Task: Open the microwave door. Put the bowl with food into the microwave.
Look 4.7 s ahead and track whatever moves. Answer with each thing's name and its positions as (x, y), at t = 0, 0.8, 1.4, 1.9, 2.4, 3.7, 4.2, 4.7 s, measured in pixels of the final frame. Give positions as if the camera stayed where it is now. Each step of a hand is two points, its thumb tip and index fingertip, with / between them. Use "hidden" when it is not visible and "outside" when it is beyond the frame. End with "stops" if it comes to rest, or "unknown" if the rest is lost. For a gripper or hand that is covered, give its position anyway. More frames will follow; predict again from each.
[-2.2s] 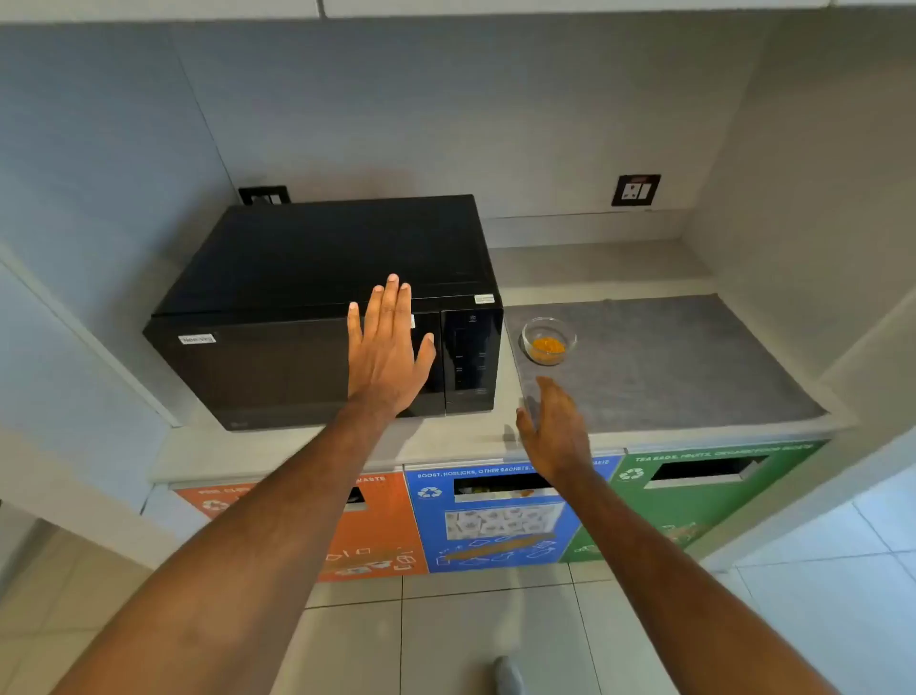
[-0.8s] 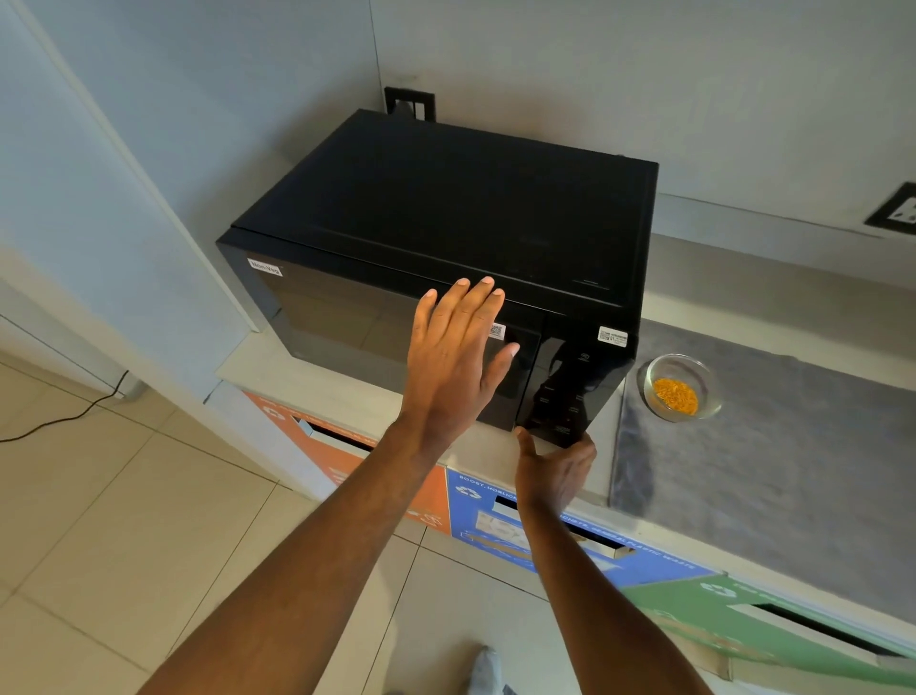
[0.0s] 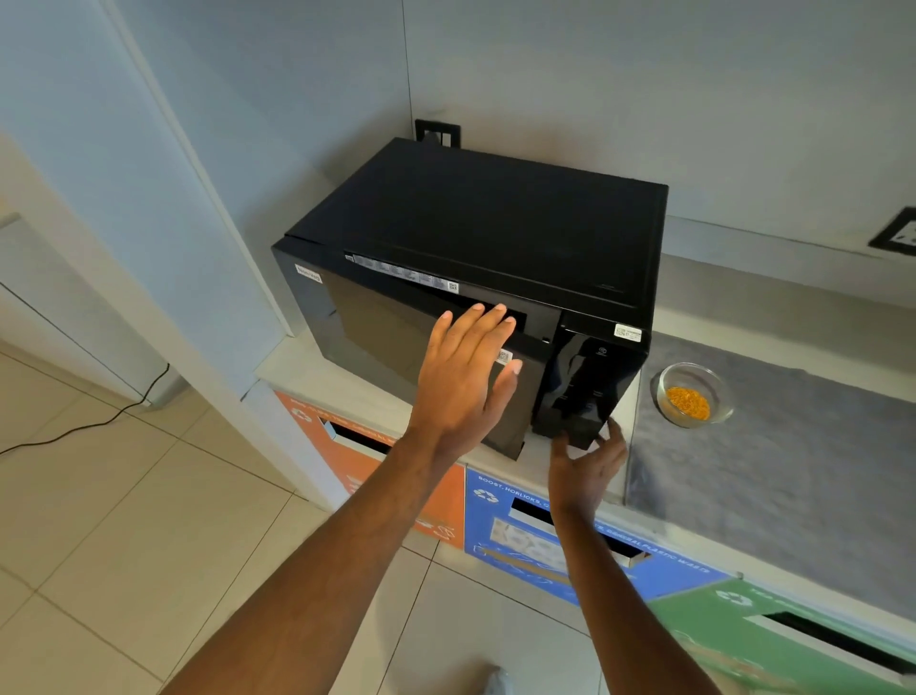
black microwave door: (408, 348) (329, 405) (277, 403) (261, 404) stops
small glass bowl with orange food: (691, 397) (691, 397) (691, 397) (691, 397) (691, 397) (702, 397) (691, 457) (569, 518)
left hand: (511, 355)/(508, 318) (331, 433)/(321, 384) (251, 445)/(209, 385) (394, 466)/(376, 405) (645, 491)/(635, 451) (679, 402)/(679, 381) (660, 459)/(662, 430) (532, 502)/(533, 485)
right hand: (558, 435)/(611, 421) (557, 388)/(596, 332) (556, 397)/(592, 334) (581, 410)/(624, 355) (689, 481)/(712, 454) (725, 413)/(716, 406) (716, 480)/(706, 472) (585, 536)/(584, 530)

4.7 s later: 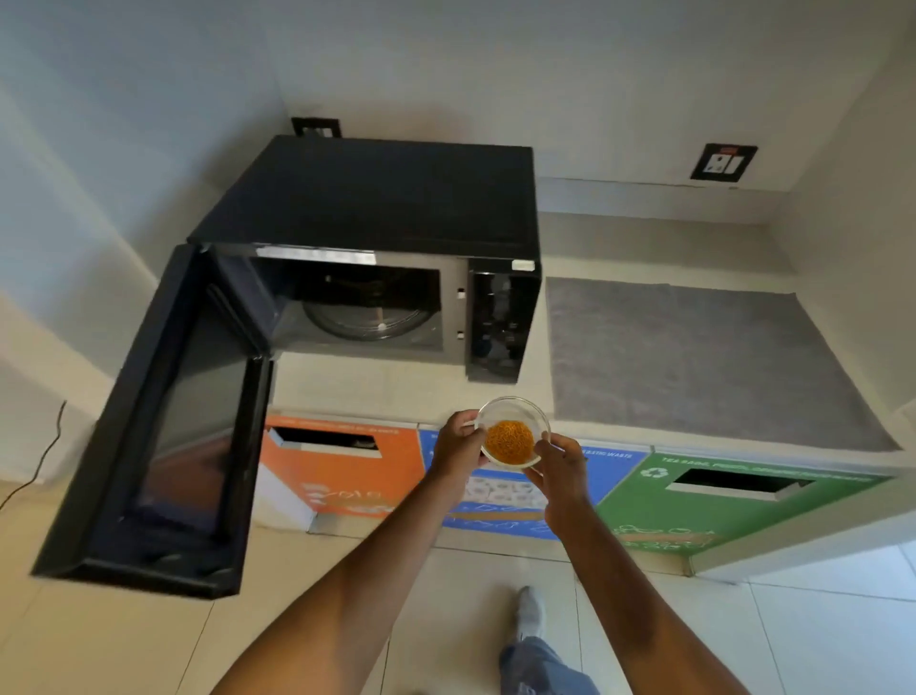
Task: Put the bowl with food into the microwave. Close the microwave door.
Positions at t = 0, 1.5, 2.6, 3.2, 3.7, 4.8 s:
black microwave door: (175, 423) (175, 423) (175, 423) (175, 423) (175, 423) (308, 381)
small glass bowl with orange food: (511, 433) (363, 294) (355, 283) (346, 282) stops
left hand: (479, 432)/(477, 419) (344, 291)/(341, 280) (341, 287)/(338, 282) (333, 365)/(326, 360) (297, 364)/(273, 332) (364, 342)/(320, 306)
right hand: (527, 444)/(525, 439) (387, 297)/(386, 287) (384, 286)/(389, 280) (389, 357)/(400, 352) (416, 346)/(433, 324) (462, 296)/(491, 258)

